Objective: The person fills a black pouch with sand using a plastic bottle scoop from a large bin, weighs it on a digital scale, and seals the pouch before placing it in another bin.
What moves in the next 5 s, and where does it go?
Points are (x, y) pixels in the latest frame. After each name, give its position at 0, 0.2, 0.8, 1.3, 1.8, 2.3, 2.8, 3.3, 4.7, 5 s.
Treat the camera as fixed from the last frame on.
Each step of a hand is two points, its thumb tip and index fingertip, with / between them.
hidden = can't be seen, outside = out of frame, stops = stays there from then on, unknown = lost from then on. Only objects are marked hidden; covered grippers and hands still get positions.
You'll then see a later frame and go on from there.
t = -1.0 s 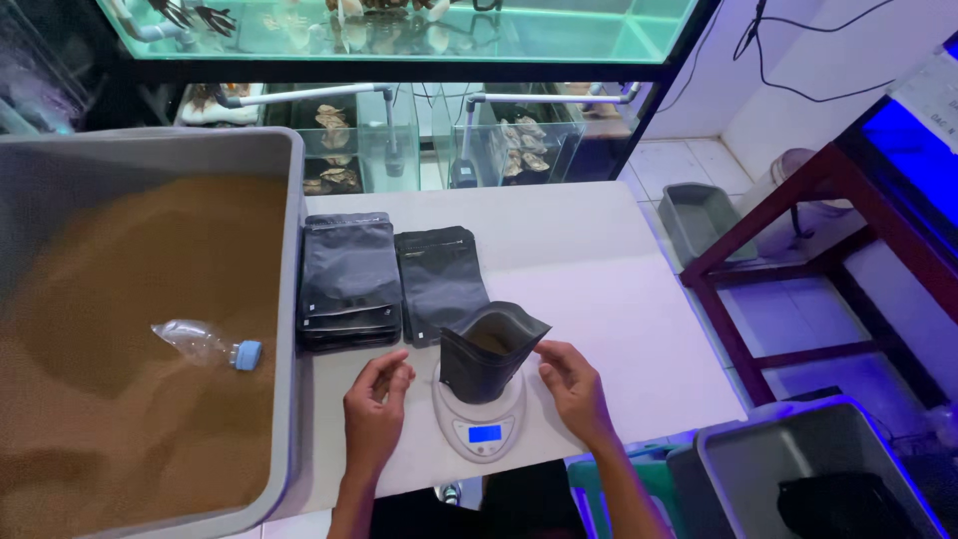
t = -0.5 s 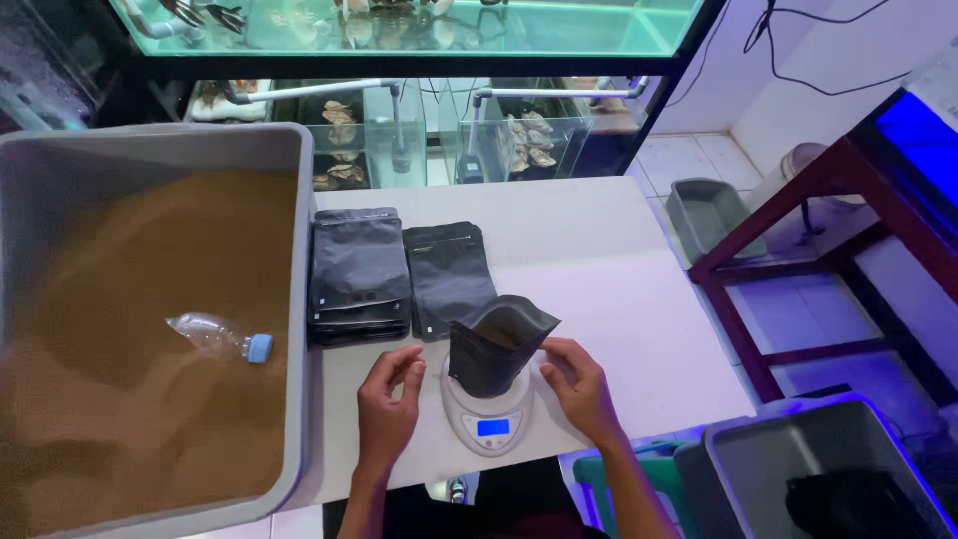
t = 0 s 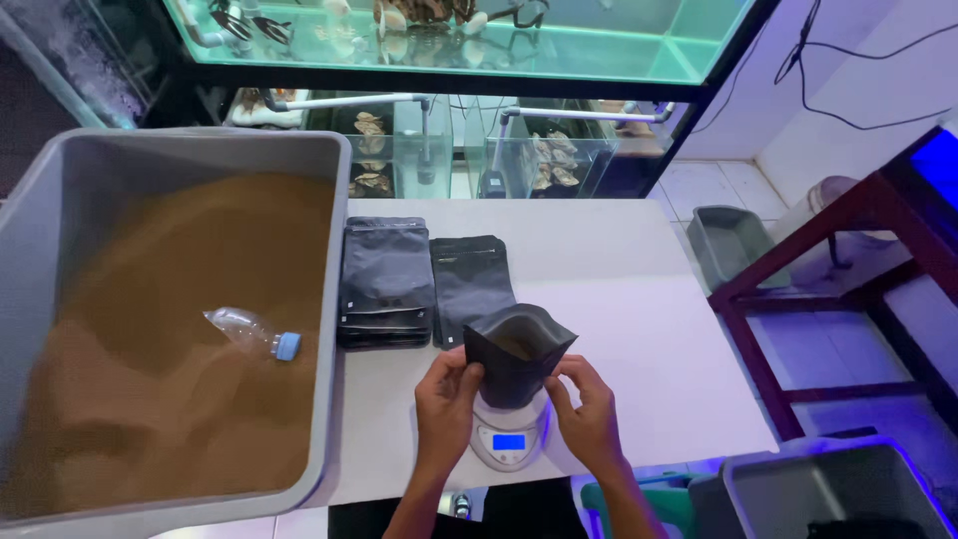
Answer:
open black pouch: (515, 356) (484, 339) (387, 326) (363, 331) (387, 324) (490, 344) (526, 364) (522, 364) (452, 335) (393, 338)
left hand: (478, 366)/(479, 359) (451, 356)/(450, 372) (379, 360)/(340, 329) (381, 363)/(351, 342) (378, 367)/(360, 340) (445, 360)/(451, 355) (480, 374)/(480, 353) (455, 369)/(461, 349) (412, 363)/(406, 370) (371, 372)/(363, 355)
right hand: (550, 376)/(546, 378) (517, 402)/(536, 346) (450, 379)/(479, 306) (428, 365)/(424, 277) (452, 364)/(467, 296) (489, 396)/(512, 349) (511, 415)/(536, 359) (566, 391)/(561, 339) (480, 413)/(517, 338) (452, 394)/(486, 328)

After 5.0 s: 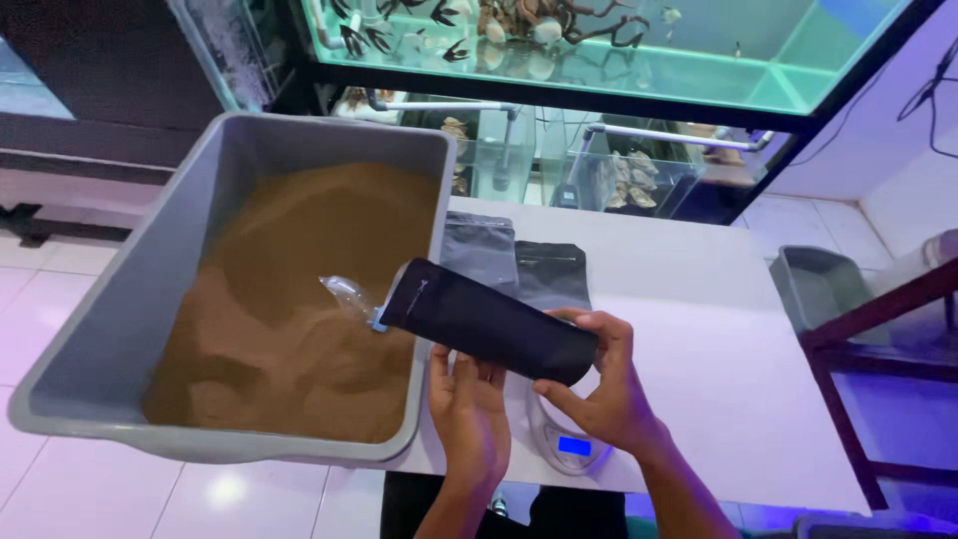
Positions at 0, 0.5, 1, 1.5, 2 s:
open black pouch: (488, 322) (468, 316) (460, 317) (458, 318) (511, 329)
left hand: (463, 350)/(455, 335) (465, 351)/(452, 327) (472, 353)/(448, 325) (474, 353)/(445, 328) (478, 356)/(481, 333)
right hand: (538, 382)/(581, 325) (528, 357)/(544, 279) (525, 358)/(535, 270) (525, 361)/(535, 273) (544, 386)/(566, 334)

